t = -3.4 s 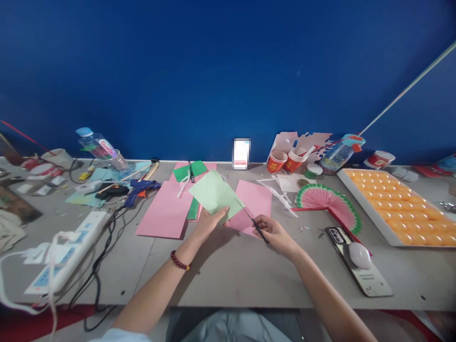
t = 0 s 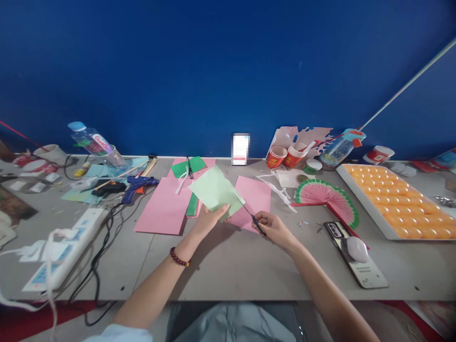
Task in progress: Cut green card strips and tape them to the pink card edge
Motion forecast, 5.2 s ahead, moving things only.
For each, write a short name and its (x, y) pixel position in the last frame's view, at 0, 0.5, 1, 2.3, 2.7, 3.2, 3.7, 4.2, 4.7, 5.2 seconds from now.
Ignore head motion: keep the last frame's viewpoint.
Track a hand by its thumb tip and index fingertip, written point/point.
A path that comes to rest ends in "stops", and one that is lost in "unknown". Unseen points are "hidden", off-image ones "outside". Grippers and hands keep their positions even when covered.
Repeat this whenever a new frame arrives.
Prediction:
light green card sheet: (216, 192) (216, 192) hidden (225, 199) (225, 199) (225, 199) (225, 200) (225, 200) (225, 200) (227, 203)

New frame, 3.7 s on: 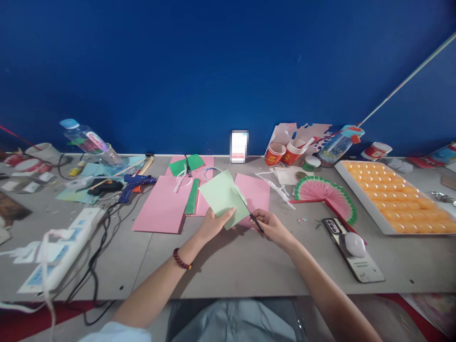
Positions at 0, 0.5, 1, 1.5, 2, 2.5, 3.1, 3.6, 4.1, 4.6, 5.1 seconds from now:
light green card sheet: (224, 198) (224, 198) (224, 198) (226, 201) (229, 204) (229, 204) (229, 204) (229, 205) (234, 210) stops
left hand: (235, 209)/(234, 211) (235, 208)/(234, 212) (235, 208)/(234, 210) (237, 212)/(236, 214) (241, 215)/(240, 217) (243, 215)/(242, 216) (243, 216)/(242, 217) (243, 216)/(242, 217) (244, 220)/(244, 215) (244, 220)/(244, 213) (244, 221)/(244, 217)

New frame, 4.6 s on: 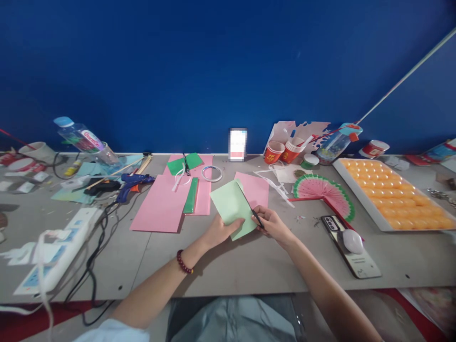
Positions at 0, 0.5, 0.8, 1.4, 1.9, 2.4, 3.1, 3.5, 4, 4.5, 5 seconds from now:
light green card sheet: (233, 208) (233, 208) (234, 210) (237, 212) (197, 187) (152, 192) stops
black-handled scissors: (253, 212) (253, 212) (254, 211) (256, 212) (279, 193) (278, 193) (276, 199) stops
light green card strip: hidden hidden hidden hidden (249, 197) (232, 193) (224, 193) (230, 207) (242, 200) (243, 215) (246, 218)
left hand: (243, 219)/(243, 211) (243, 219)/(243, 215) (245, 221)/(245, 215) (247, 224)/(248, 215) (214, 197)/(216, 201) (224, 199)/(223, 187) (240, 215)/(242, 217) (226, 197)/(226, 198) (223, 195)/(221, 196) (233, 208)/(233, 201) (232, 210)/(234, 205)
right hand: (250, 214)/(254, 218) (250, 214)/(255, 217) (250, 213)/(255, 217) (251, 213)/(256, 217) (274, 196)/(276, 201) (276, 200)/(281, 206) (276, 206)/(280, 207) (264, 205)/(260, 204) (252, 212)/(250, 210) (251, 217)/(251, 220) (258, 214)/(256, 216)

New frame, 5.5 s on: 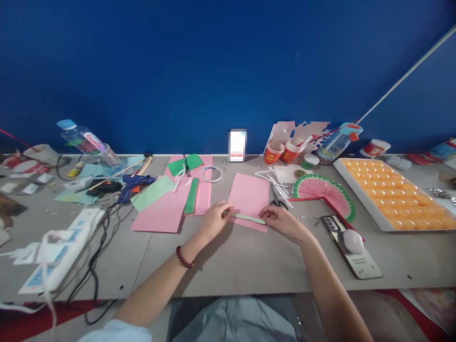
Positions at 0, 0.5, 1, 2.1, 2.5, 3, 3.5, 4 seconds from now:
left hand: (230, 211)/(236, 209) (230, 212)/(236, 210) (232, 212)/(235, 208) (240, 227)/(248, 225) (256, 248)/(255, 231) (253, 247)/(254, 228) (251, 242)/(247, 225) (255, 249)/(246, 223)
right hand: (264, 220)/(259, 218) (269, 222)/(264, 222) (267, 225)/(264, 225) stops

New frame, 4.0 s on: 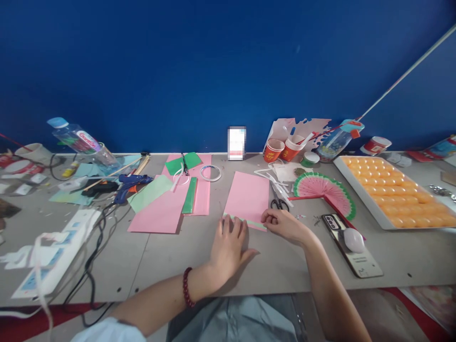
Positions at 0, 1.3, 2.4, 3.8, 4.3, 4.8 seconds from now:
left hand: (255, 249)/(246, 222) (260, 255)/(249, 223) (258, 252)/(247, 222) (250, 241)/(238, 218) (249, 241)/(238, 218) (243, 235)/(238, 220)
right hand: (267, 225)/(264, 225) (259, 221)/(266, 224) (263, 224)/(266, 224) stops

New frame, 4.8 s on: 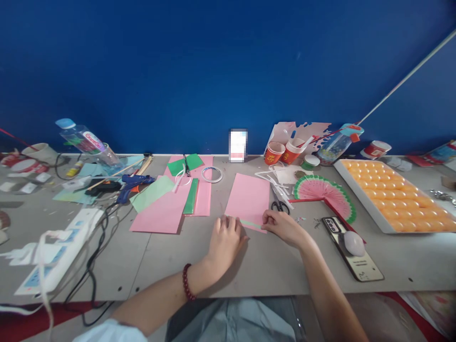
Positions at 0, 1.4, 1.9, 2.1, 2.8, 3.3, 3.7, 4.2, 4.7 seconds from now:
light green card strip: (248, 224) (249, 225) (247, 218) (247, 219) (248, 217) (251, 227) (251, 236) stops
white tape roll: (212, 175) (212, 175) (212, 175) (212, 175) (212, 175) (212, 175) (213, 175) (219, 175) (237, 199)
left hand: (244, 236)/(239, 222) (236, 223)/(237, 220) (235, 224)/(236, 220) (235, 222)/(238, 220) (233, 217)/(238, 207) (235, 218)/(242, 211) (238, 217)/(244, 212) (235, 219)/(244, 209) (235, 213)/(236, 201)
right hand: (264, 226)/(266, 226) (263, 226)/(265, 227) (263, 220)/(264, 223) (262, 217)/(260, 218) (261, 214)/(257, 216) (232, 192)/(224, 189) (222, 182)/(218, 181) (228, 182)/(224, 182) (244, 205)/(240, 199)

